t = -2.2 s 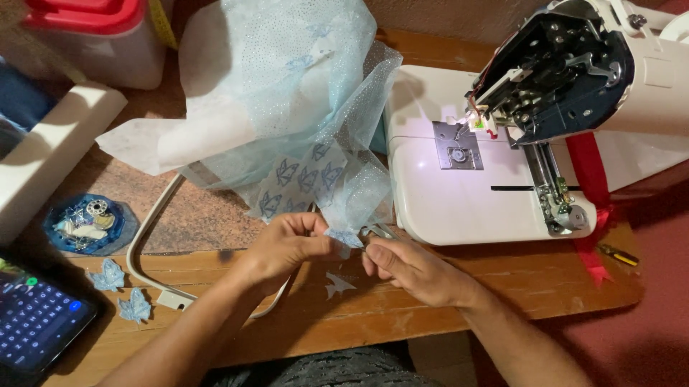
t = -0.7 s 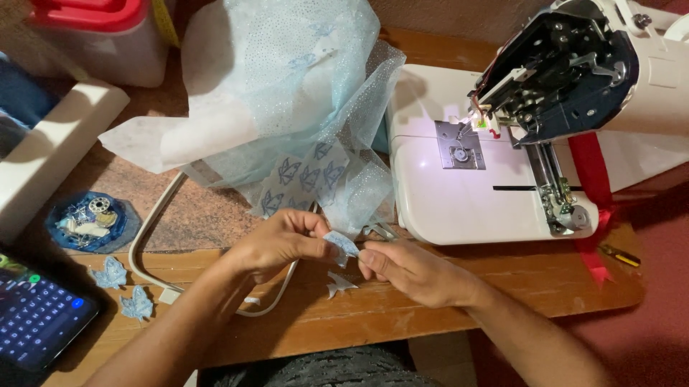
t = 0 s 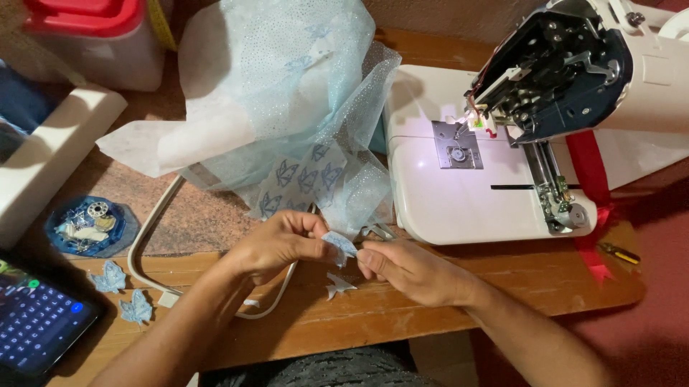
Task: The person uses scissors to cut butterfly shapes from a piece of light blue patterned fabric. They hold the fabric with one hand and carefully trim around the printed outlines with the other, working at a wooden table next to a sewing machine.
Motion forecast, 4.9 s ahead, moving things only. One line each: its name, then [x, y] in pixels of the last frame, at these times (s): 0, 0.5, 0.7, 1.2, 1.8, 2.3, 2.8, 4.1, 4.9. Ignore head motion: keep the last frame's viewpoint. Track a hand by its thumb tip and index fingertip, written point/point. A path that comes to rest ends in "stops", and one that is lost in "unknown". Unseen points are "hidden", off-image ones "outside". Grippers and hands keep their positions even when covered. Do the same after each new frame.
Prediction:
light blue fabric butterfly: [339, 244] [340, 243] [339, 240] [342, 233] [335, 220] [343, 229] [337, 223] [338, 227] [336, 237]
blue-handled thread snips: [358, 255] [359, 254] [360, 255] [373, 236] [382, 247] [377, 229] [387, 252] [360, 243] [357, 246]
left hand: [336, 252]/[332, 247] [339, 251]/[333, 246] [341, 250]/[334, 244] [341, 248]/[337, 243] [329, 231]/[322, 230] [336, 238]/[327, 241] [331, 233]/[323, 233] [333, 234]/[326, 238] [332, 248]/[323, 244]
right hand: [366, 249]/[369, 280] [366, 250]/[369, 278] [371, 251]/[370, 280] [339, 249]/[338, 237] [392, 241]/[366, 258] [351, 240]/[354, 239] [356, 273]/[364, 250] [364, 238]/[351, 263] [368, 250]/[358, 273]

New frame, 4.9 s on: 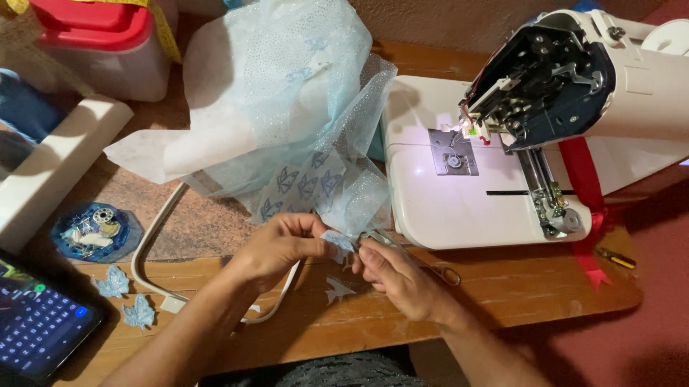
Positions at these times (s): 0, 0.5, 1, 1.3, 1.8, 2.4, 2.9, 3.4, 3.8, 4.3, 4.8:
light blue fabric butterfly: [338, 241] [339, 242] [340, 240] [337, 239] [338, 239] [339, 239] [338, 239] [339, 238] [333, 238] [325, 263] [326, 262]
blue-handled thread snips: [358, 249] [357, 251] [357, 250] [356, 250] [356, 251] [356, 251] [356, 251] [356, 250] [353, 253] [347, 267] [345, 267]
left hand: [333, 252]/[326, 248] [333, 251]/[325, 249] [334, 247]/[337, 245] [335, 242]/[334, 245] [334, 242]/[333, 243] [334, 241]/[334, 241] [334, 242]/[333, 243] [334, 240]/[334, 240] [330, 233]/[326, 235] [336, 255]/[333, 251] [337, 255]/[333, 248]
right hand: [369, 253]/[360, 277] [365, 254]/[361, 277] [365, 252]/[361, 278] [363, 252]/[360, 277] [364, 252]/[361, 277] [363, 251]/[361, 277] [364, 251]/[361, 276] [363, 252]/[363, 276] [361, 258]/[359, 282] [360, 269]/[365, 298] [355, 266]/[360, 295]

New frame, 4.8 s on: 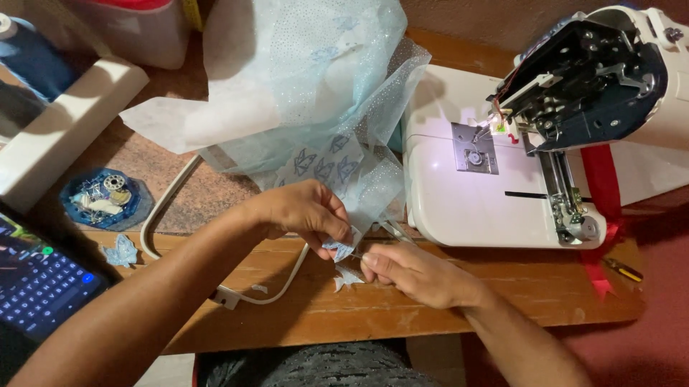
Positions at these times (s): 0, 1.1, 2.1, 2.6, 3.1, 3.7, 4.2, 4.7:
light blue fabric butterfly: [340, 249] [341, 249] [352, 228] [363, 230] stops
blue-handled thread snips: [360, 256] [360, 255] [391, 245] [388, 254] [382, 244] [380, 237] stops
left hand: [353, 243]/[348, 236] [349, 239]/[348, 234] [358, 225]/[353, 221] [366, 222]/[363, 230] [366, 223]/[365, 230] [366, 225]/[365, 230] stops
right hand: [371, 256]/[372, 285] [371, 256]/[371, 280] [358, 250]/[366, 253] [389, 239]/[370, 260] [389, 238]/[369, 261] [389, 234]/[371, 260] stops

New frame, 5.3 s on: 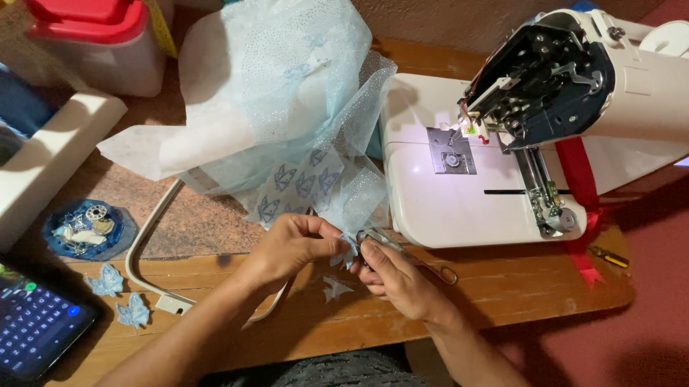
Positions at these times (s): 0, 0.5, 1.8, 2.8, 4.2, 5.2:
light blue fabric butterfly: [348, 247] [349, 248] [353, 251] [350, 227] [336, 230] [331, 209]
blue-handled thread snips: [361, 249] [361, 244] [361, 248] [401, 217] [356, 251] [350, 247]
left hand: [344, 247]/[345, 247] [345, 246]/[345, 244] [352, 248]/[350, 252] [336, 223]/[345, 156] [329, 223]/[330, 227] [330, 222]/[330, 229]
right hand: [366, 245]/[355, 273] [364, 248]/[364, 270] [366, 245]/[354, 267] [366, 224]/[377, 206] [363, 239]/[346, 262] [357, 228]/[345, 269]

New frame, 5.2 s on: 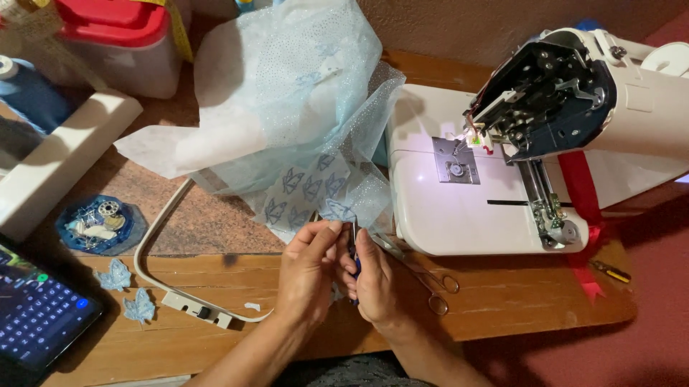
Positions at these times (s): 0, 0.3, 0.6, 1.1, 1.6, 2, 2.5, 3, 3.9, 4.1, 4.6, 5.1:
light blue fabric butterfly: [338, 212] [337, 213] [337, 213] [338, 213] [339, 211] [336, 209] [338, 216] [340, 217] [341, 218] [341, 218] [340, 218] [347, 226]
right hand: [363, 231]/[350, 271] [360, 236]/[347, 275] [360, 236]/[346, 274] [361, 234]/[348, 272] [362, 233]/[350, 272] [365, 249]/[349, 273] [365, 241]/[350, 265] [362, 242]/[354, 267] [363, 242]/[354, 267] [362, 243]/[355, 267] [365, 250]/[358, 275] [373, 239]/[386, 273]

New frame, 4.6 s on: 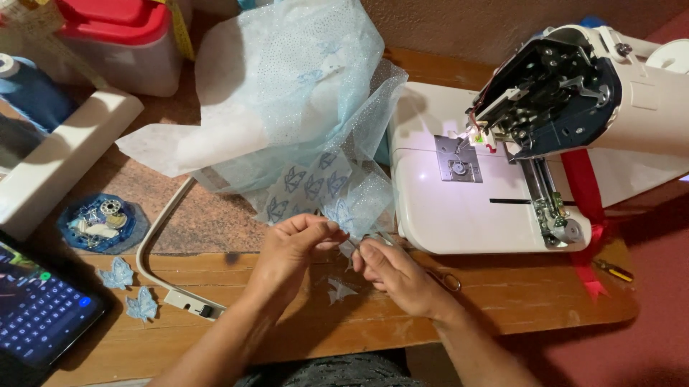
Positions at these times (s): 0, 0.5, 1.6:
right hand: [366, 249]/[359, 274] [374, 238]/[387, 272] [370, 241]/[369, 272]

